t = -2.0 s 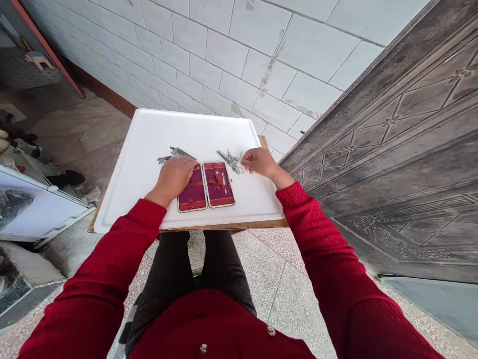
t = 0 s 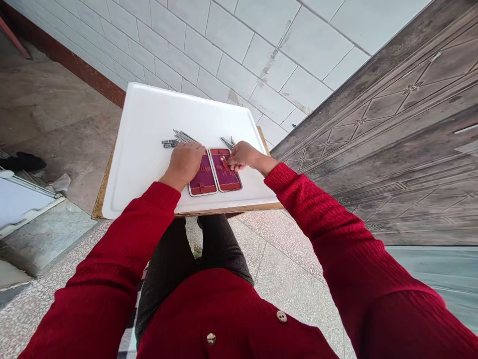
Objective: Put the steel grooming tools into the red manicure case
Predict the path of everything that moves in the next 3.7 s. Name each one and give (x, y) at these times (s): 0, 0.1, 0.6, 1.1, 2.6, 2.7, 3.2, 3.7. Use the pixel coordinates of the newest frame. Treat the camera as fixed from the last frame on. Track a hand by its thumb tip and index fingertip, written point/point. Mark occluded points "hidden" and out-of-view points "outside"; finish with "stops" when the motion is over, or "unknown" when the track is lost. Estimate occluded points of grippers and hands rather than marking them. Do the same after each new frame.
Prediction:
short steel tweezers: (229, 166) (229, 165) (228, 161) (227, 160) (236, 142) (236, 141) hidden hidden
right hand: (226, 168)/(230, 165) (227, 166)/(230, 165) (221, 164)/(223, 159) (222, 162)/(224, 162) (238, 142)/(240, 144) (239, 143)/(240, 144) (233, 159)/(236, 163) (228, 166)/(226, 164)

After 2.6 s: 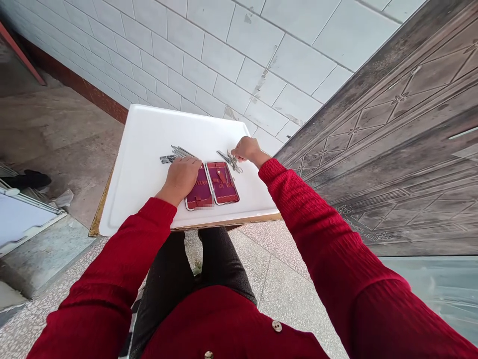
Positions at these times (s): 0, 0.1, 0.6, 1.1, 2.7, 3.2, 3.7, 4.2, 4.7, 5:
small thin steel pick: hidden hidden (231, 177) (228, 176) (235, 155) hidden hidden hidden hidden hidden
left hand: (196, 168)/(200, 167) (196, 168)/(200, 167) (196, 168)/(200, 167) (197, 168)/(200, 168) (197, 166)/(201, 167) (189, 169)/(191, 171) (193, 211)/(193, 209) (191, 211)/(192, 210) (187, 209)/(190, 207) (186, 208)/(190, 207)
right hand: (235, 155)/(236, 157) (236, 156)/(237, 157) (230, 172)/(232, 176) (225, 179)/(223, 176) (234, 155)/(238, 158) (237, 151)/(236, 156) (216, 167)/(207, 166) (214, 170)/(209, 170) (206, 165)/(201, 166) (192, 163)/(188, 168)

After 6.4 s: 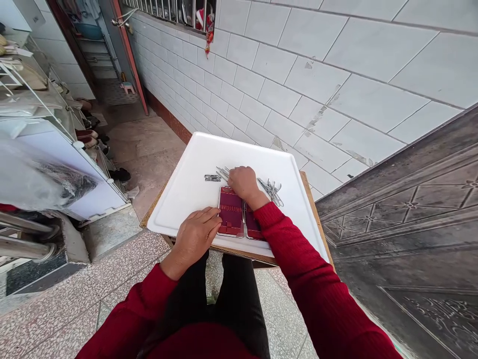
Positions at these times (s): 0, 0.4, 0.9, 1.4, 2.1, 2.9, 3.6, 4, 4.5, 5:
slim steel manicure tool: hidden hidden hidden hidden (226, 177) (225, 171) (223, 185) (223, 189) (221, 192) (221, 194)
right hand: (232, 178)/(231, 180) (234, 179)/(232, 181) (237, 179)/(235, 181) (233, 176)/(232, 181) (232, 175)/(231, 178) (227, 182)/(224, 172) (224, 192)/(219, 185) (223, 192)/(221, 189) (225, 190)/(221, 192) (225, 190)/(222, 192)

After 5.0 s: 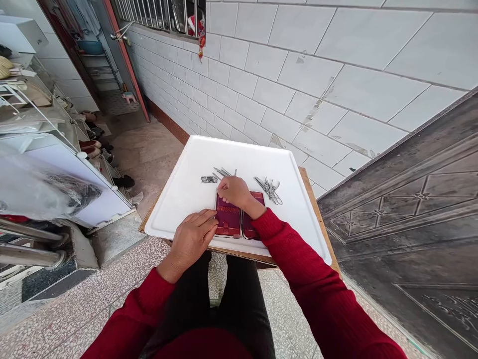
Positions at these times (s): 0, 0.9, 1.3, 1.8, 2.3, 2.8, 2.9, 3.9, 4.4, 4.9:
right hand: (222, 192)/(218, 194) (221, 193)/(219, 196) (238, 175)/(234, 177) (231, 174)/(227, 177) (231, 175)/(229, 178) (235, 173)/(230, 174) (235, 173)/(231, 172) (232, 174)/(229, 177) (233, 174)/(232, 177) (233, 173)/(232, 174)

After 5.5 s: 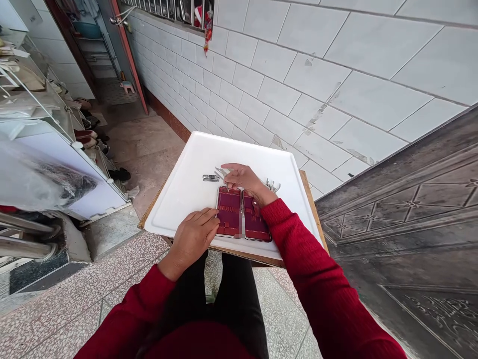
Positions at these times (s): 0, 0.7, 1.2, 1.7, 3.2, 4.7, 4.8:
slim steel manicure tool: (221, 173) (224, 188) (223, 196) (222, 198) hidden (223, 201) (223, 201)
slim steel manicure tool: hidden (234, 171) (234, 171) (234, 171) (233, 171) (224, 199) (224, 201)
right hand: (222, 180)/(221, 169) (222, 191)/(219, 182) (224, 193)/(220, 190) (224, 193)/(220, 191) (239, 170)/(236, 169) (226, 190)/(222, 192) (226, 191)/(221, 193)

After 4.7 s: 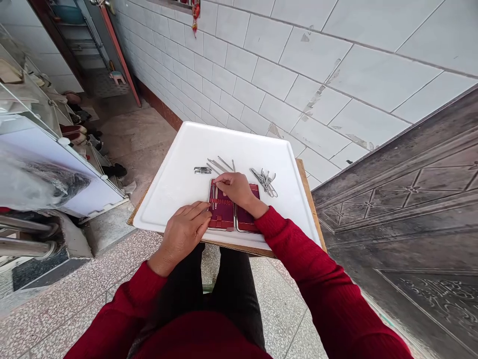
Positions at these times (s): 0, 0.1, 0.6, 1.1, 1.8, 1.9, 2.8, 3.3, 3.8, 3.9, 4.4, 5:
slim steel manicure tool: (213, 168) (213, 168) (213, 168) (210, 168) (220, 167) (220, 169) (219, 186) (220, 190) (219, 192) (220, 192) (221, 194) (220, 197)
right hand: (218, 183)/(213, 186) (218, 184)/(213, 187) (216, 183)/(213, 185) (220, 170)/(218, 172) (221, 169)/(221, 171) (221, 171)/(224, 173) (219, 183)/(217, 178) (217, 181)/(220, 179) (218, 187)/(219, 183) (219, 188)/(219, 186) (223, 182)/(223, 185) (216, 210)/(214, 191)

